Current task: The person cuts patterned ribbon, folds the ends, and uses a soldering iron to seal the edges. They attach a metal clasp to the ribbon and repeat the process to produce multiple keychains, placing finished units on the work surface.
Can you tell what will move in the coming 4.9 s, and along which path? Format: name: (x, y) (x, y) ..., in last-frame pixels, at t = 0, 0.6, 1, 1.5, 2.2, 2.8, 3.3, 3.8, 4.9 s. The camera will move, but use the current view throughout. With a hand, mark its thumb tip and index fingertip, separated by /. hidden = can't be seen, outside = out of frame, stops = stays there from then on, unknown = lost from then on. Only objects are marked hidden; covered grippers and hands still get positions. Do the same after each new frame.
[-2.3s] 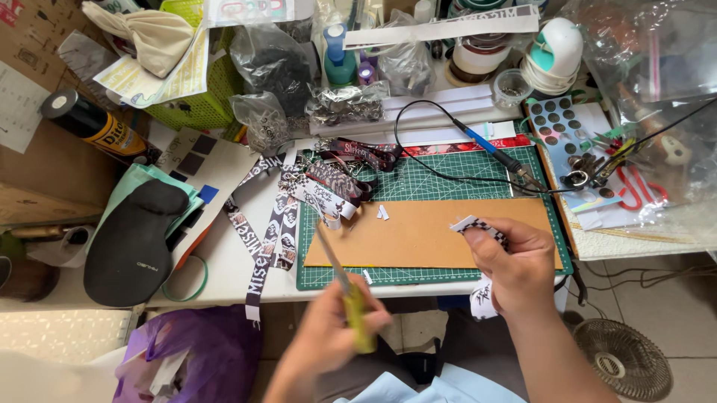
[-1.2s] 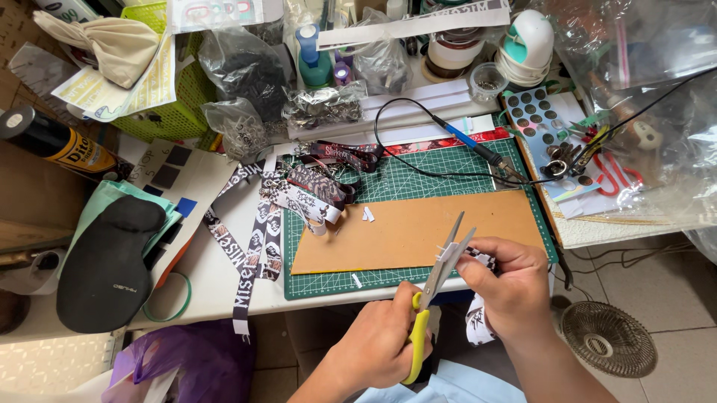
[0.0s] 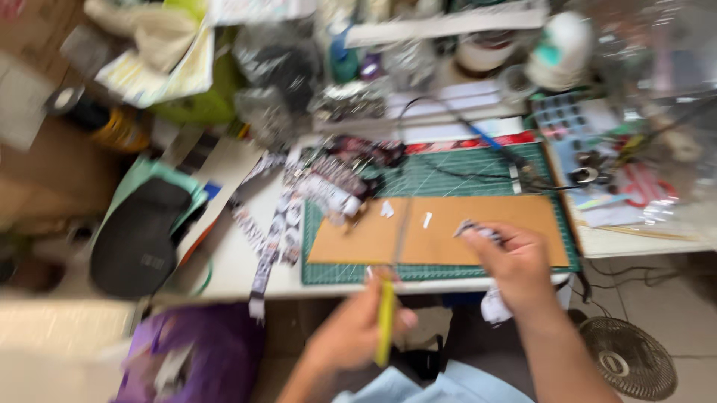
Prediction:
yellow-handled scissors: (391, 280) (233, 250) (265, 236) (264, 167) stops
white printed ribbon with checkered ends: (491, 269) (539, 270) (574, 279) (574, 280) (563, 236) (570, 241) (563, 243) (565, 243) (572, 244)
blue-handled soldering iron: (502, 152) (502, 152) (502, 152) (507, 153) (503, 129) (521, 161) (525, 166) stops
left hand: (409, 316)/(389, 286) (232, 270)/(219, 257) (244, 252)/(239, 250) (487, 154)/(499, 147) (482, 132)/(494, 110) (513, 159)/(523, 148) (521, 171)/(531, 153) stops
right hand: (471, 237)/(466, 229) (536, 236)/(532, 231) (576, 243)/(570, 233) (573, 240)/(569, 231) (577, 192)/(572, 187) (587, 186)/(581, 182) (581, 188)/(572, 185) (583, 187)/(574, 185) (591, 187)/(586, 193)

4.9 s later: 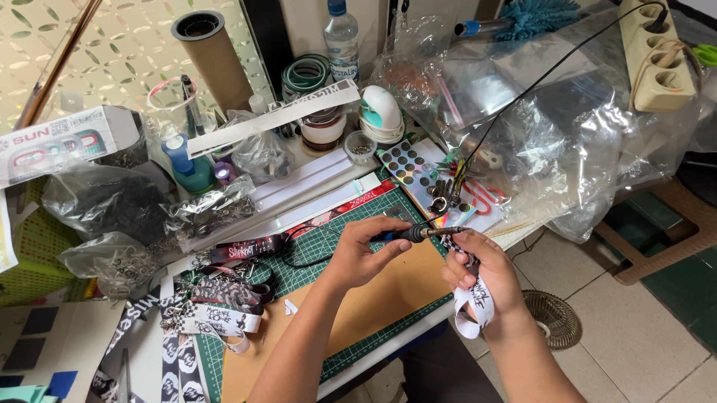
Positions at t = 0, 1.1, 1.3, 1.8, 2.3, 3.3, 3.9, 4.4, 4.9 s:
white printed ribbon with checkered ends: (473, 291) (475, 285) (476, 285) (478, 284) (463, 281) (433, 304) (459, 316) (465, 319) (468, 316)
blue-handled soldering iron: (410, 234) (410, 233) (411, 232) (413, 230) (405, 226) (353, 198) (405, 238) (409, 242) (412, 240)
left hand: (409, 247)/(408, 227) (411, 248)/(408, 228) (413, 247)/(410, 226) (413, 245)/(411, 226) (405, 241)/(408, 225) (380, 223)/(369, 211) (402, 242)/(409, 232) (407, 249)/(411, 234) (411, 249)/(413, 233)
right hand: (462, 236)/(462, 242) (465, 231)/(465, 241) (467, 231)/(468, 239) (467, 229)/(465, 230) (459, 228)/(455, 227) (409, 262)/(409, 258) (454, 245)/(446, 247) (455, 250)/(448, 252) (458, 248)/(452, 253)

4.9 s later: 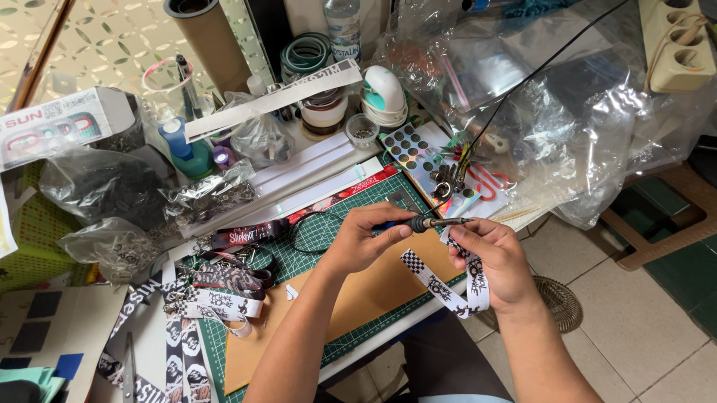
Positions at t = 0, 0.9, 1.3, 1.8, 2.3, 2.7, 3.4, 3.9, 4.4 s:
white printed ribbon with checkered ends: (468, 300) (471, 301) (473, 301) (473, 300) (471, 297) (482, 309) (525, 352) (487, 352) (464, 352)
blue-handled soldering iron: (412, 224) (414, 227) (414, 228) (414, 229) (413, 228) (382, 184) (409, 193) (396, 193) (396, 193)
left hand: (411, 233)/(414, 216) (412, 238)/(415, 221) (413, 238)/(414, 220) (412, 239)/(414, 221) (408, 237)/(413, 222) (384, 204)/(386, 184) (404, 196)/(420, 186) (477, 313)/(467, 310) outside/(424, 386)
right hand: (459, 231)/(454, 236) (463, 231)/(456, 228) (465, 230)/(459, 228) (468, 228)/(461, 226) (469, 218)/(462, 217) (484, 235)/(478, 230) (510, 299)/(500, 296) (475, 310)/(472, 291) (518, 268)/(511, 278)

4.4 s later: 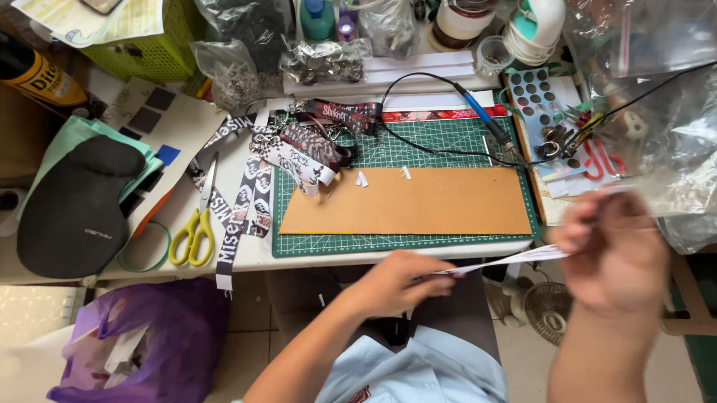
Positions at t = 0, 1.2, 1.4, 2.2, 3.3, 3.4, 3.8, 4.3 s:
white printed ribbon with checkered ends: (518, 257) (440, 241) (431, 231) (432, 240) (427, 244) (426, 244) (428, 251) (430, 250)
left hand: (448, 287)/(462, 275) (417, 252)/(421, 229) (414, 245)/(421, 236) (414, 239)/(413, 232) (406, 238)/(408, 228) (405, 239)/(407, 227) (406, 245)/(406, 237) (408, 250)/(407, 243)
right hand: (618, 202)/(606, 208) (428, 248)/(437, 235) (423, 249)/(435, 232) (429, 246)/(428, 231) (423, 252)/(421, 241) (423, 252)/(421, 240) (422, 260)/(423, 248) (423, 259)/(422, 248)

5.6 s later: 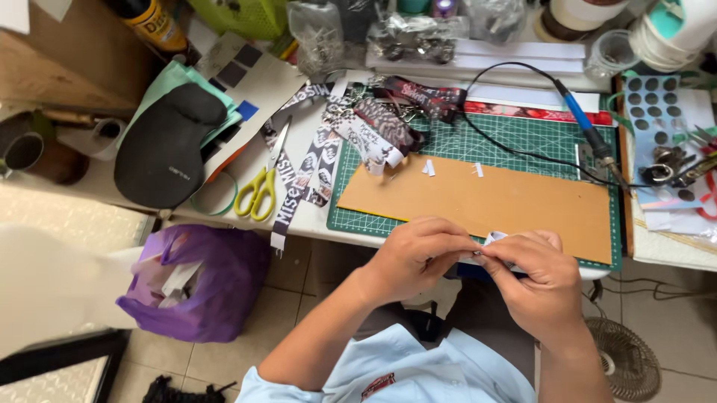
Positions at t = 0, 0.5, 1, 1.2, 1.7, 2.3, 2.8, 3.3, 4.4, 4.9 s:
white printed ribbon with checkered ends: (482, 249) (476, 264) (472, 254) (468, 252) (468, 271) (486, 260) (514, 254) (491, 245) (484, 240) (551, 221)
left hand: (459, 255)/(473, 246) (459, 264)/(469, 246) (464, 257)/(453, 237) (460, 253)/(453, 236) (448, 277)/(461, 253) (458, 231)/(464, 203) (408, 119)/(406, 115) (406, 116)/(407, 117) (408, 87)/(412, 85) (477, 221)/(481, 205)
right hand: (481, 260)/(484, 252) (481, 265)/(490, 259) (473, 260)/(483, 248) (472, 262)/(476, 248) (468, 263)/(464, 262) (491, 250)/(490, 245) (517, 251)/(515, 248) (496, 242)/(493, 239) (491, 229)/(485, 225) (522, 235)/(532, 233)

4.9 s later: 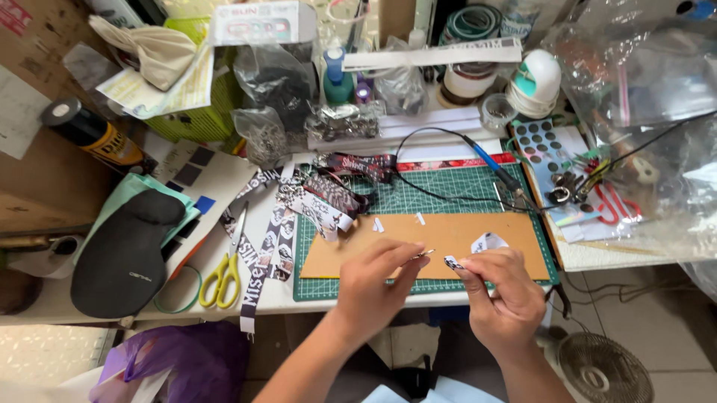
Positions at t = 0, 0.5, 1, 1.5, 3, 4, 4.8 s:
white printed ribbon with checkered ends: (476, 251) (487, 270) (455, 288) (449, 258) (437, 296) (440, 305) (423, 293)
small metal clasp: (423, 253) (457, 287) (435, 317) (446, 307) hidden hidden (478, 304)
left hand: (419, 263)/(418, 249) (456, 306)/(456, 293) (431, 307)/(437, 294) (438, 294)/(433, 278) (453, 322)/(457, 279) (446, 294)/(448, 288) (451, 300)/(451, 285)
right hand: (458, 268)/(464, 264) (462, 286)/(471, 283) (444, 304)/(449, 297) (448, 293)/(448, 283) (464, 298)/(455, 286) (465, 300)/(462, 298) (459, 303)/(467, 299)

